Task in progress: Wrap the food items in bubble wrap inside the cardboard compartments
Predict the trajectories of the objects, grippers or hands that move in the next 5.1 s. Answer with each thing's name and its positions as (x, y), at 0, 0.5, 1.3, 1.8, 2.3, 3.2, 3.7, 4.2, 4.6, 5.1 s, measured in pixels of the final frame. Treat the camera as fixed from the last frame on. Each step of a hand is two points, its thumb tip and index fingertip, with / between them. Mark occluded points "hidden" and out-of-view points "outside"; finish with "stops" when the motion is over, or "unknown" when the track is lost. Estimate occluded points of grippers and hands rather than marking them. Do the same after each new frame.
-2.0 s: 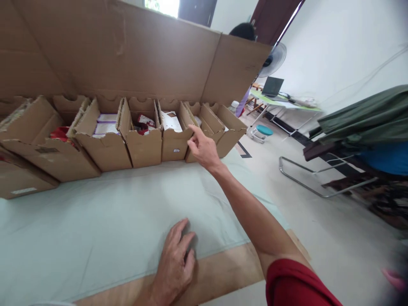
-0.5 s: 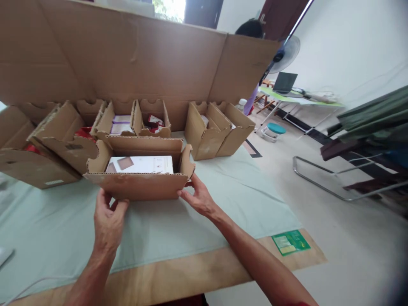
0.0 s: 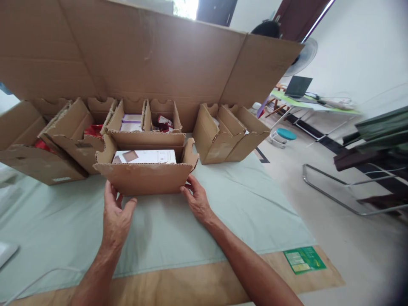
bubble wrap sheet: hidden hidden outside outside (118, 218) (160, 240) (171, 252) (157, 245) (158, 238) (158, 238)
left hand: (137, 195)/(115, 173) (145, 235)/(137, 207) (154, 250)/(155, 225) unknown
right hand: (181, 186)/(181, 173) (183, 200)/(179, 195) outside outside (134, 197)/(132, 200) (171, 233)/(163, 234) (208, 204)/(202, 202) (227, 266)/(207, 240) (182, 243)/(175, 238) (196, 257)/(176, 255)

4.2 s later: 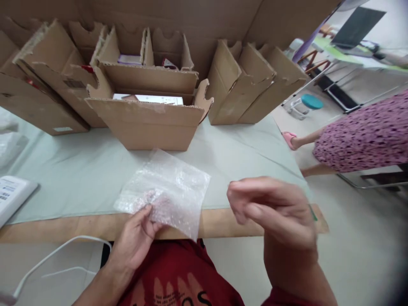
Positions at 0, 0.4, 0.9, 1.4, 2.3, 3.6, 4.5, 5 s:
bubble wrap sheet: (166, 191) (166, 186) (166, 186) (169, 191) (173, 183) (168, 200) (170, 187) (171, 191)
left hand: (157, 203)/(158, 198) (172, 249)/(182, 252) (158, 212)/(160, 198) (148, 220)/(154, 199) (143, 186)/(141, 188) (162, 242)/(174, 230) (161, 203)/(163, 192) (156, 198)/(158, 190)
right hand: (242, 200)/(221, 178) (189, 192)/(182, 187) (204, 197)/(185, 193) (196, 202)/(189, 203) (198, 175)/(199, 163) (184, 225)/(178, 216) (180, 224)/(174, 212) (182, 204)/(178, 190)

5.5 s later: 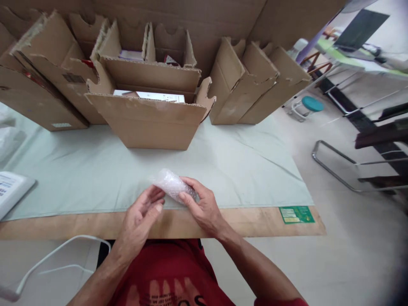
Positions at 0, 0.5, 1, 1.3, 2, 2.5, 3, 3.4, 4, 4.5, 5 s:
cardboard bin with white package: (152, 110) (152, 110) (152, 110) (152, 110) (152, 110) (152, 110) (152, 110) (152, 110) (155, 116) (119, 101) (146, 116)
bubble wrap sheet: (173, 185) (177, 205) (186, 174) (206, 65) (193, 99) (191, 97) (191, 102) (192, 103) (194, 102) (197, 82) (218, 107)
left hand: (160, 201)/(158, 185) (167, 210)/(174, 194) (160, 197)/(153, 176) (164, 199)/(165, 185) (164, 199)/(171, 193) (165, 199)/(171, 193) (165, 199)/(172, 193) (163, 195)/(169, 189) (135, 121)/(117, 106) (109, 127)/(82, 107) (128, 153)/(101, 126)
right hand: (179, 193)/(175, 181) (188, 227)/(185, 171) (201, 170)/(198, 156) (220, 70)/(223, 47) (191, 94)/(194, 99) (184, 105)/(185, 98) (195, 106)/(197, 108) (191, 107)/(187, 105) (189, 133)/(192, 110) (191, 126)/(194, 109) (203, 157)/(211, 132)

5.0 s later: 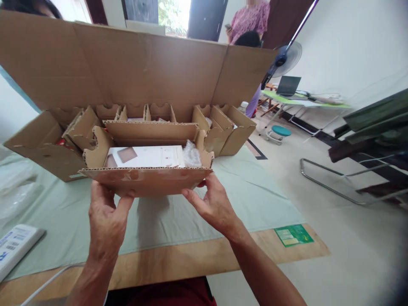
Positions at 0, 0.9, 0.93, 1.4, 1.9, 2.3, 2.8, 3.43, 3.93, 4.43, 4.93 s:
cardboard bin with white package: (148, 167) (205, 197) (211, 197) (211, 164) (198, 146) (196, 140) (191, 123) stops
cardboard bin with dark red pouches: (161, 113) (161, 113) (161, 113) (161, 113) (161, 113) (161, 113) (161, 113) (174, 163) (201, 193) (157, 160) (157, 155)
bubble wrap sheet: (192, 156) (232, 208) (236, 211) (231, 172) (204, 147) (201, 139) (196, 130) stops
left hand: (134, 192)/(117, 175) (171, 197)/(158, 180) (174, 199)/(160, 181) (179, 222)/(181, 205) (180, 225)/(183, 210) (180, 225)/(184, 211) (180, 225)/(186, 213) (157, 209)/(139, 195) (167, 223)/(152, 205) unknown
right hand: (187, 189)/(191, 171) (217, 232)/(249, 202) (219, 230)/(252, 203) (208, 187)/(240, 172) (187, 166)/(215, 153) (189, 172)/(192, 157) (179, 150)/(175, 136) (198, 187)/(194, 190) (227, 223)/(226, 212) (183, 171)/(183, 160) (166, 194)/(165, 195)

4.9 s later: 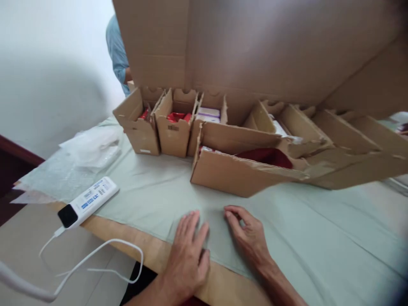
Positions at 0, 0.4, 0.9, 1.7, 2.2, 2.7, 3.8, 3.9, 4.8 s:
bubble wrap sheet: (92, 144) (92, 144) (75, 145) (238, 220) (227, 241) (224, 246) (212, 241) stops
left hand: (202, 248)/(209, 222) (211, 252)/(214, 228) (218, 244)/(220, 224) (200, 225)/(198, 212) (233, 228)/(220, 231) (230, 230)/(220, 240) outside outside (191, 238)/(192, 212)
right hand: (228, 210)/(224, 209) (120, 158)/(115, 160) (90, 138)/(84, 139) (262, 223)/(256, 229) (258, 231)/(253, 228) (236, 241)/(230, 247) (229, 207)/(218, 198) (236, 214)/(228, 204) (245, 262)/(242, 238)

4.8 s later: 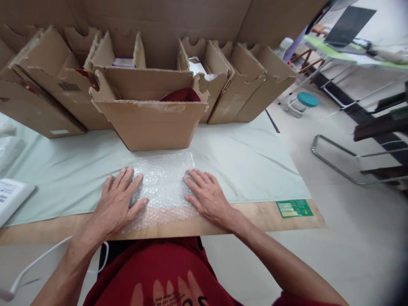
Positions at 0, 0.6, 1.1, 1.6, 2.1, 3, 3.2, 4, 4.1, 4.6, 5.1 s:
bubble wrap sheet: (163, 189) (161, 192) (159, 189) (160, 185) (160, 187) (160, 186) (159, 186) (157, 192) (159, 192) (153, 186) (171, 195)
left hand: (143, 196)/(141, 176) (148, 215)/(151, 190) (133, 232)/(136, 191) (134, 188)/(131, 187) (131, 188)/(122, 174) (152, 216)/(149, 191) (148, 198)/(145, 183) (147, 207)/(151, 200) (144, 198)/(145, 190) (142, 195)/(135, 183) (164, 200)/(153, 176)
right hand: (189, 194)/(186, 178) (193, 230)/(186, 206) (200, 198)/(195, 201) (197, 186)/(195, 167) (187, 178)/(189, 175) (181, 206)/(169, 197) (176, 197)/(171, 182) (172, 191)/(166, 191) (173, 189)/(167, 185) (165, 188)/(159, 186) (164, 207)/(161, 185)

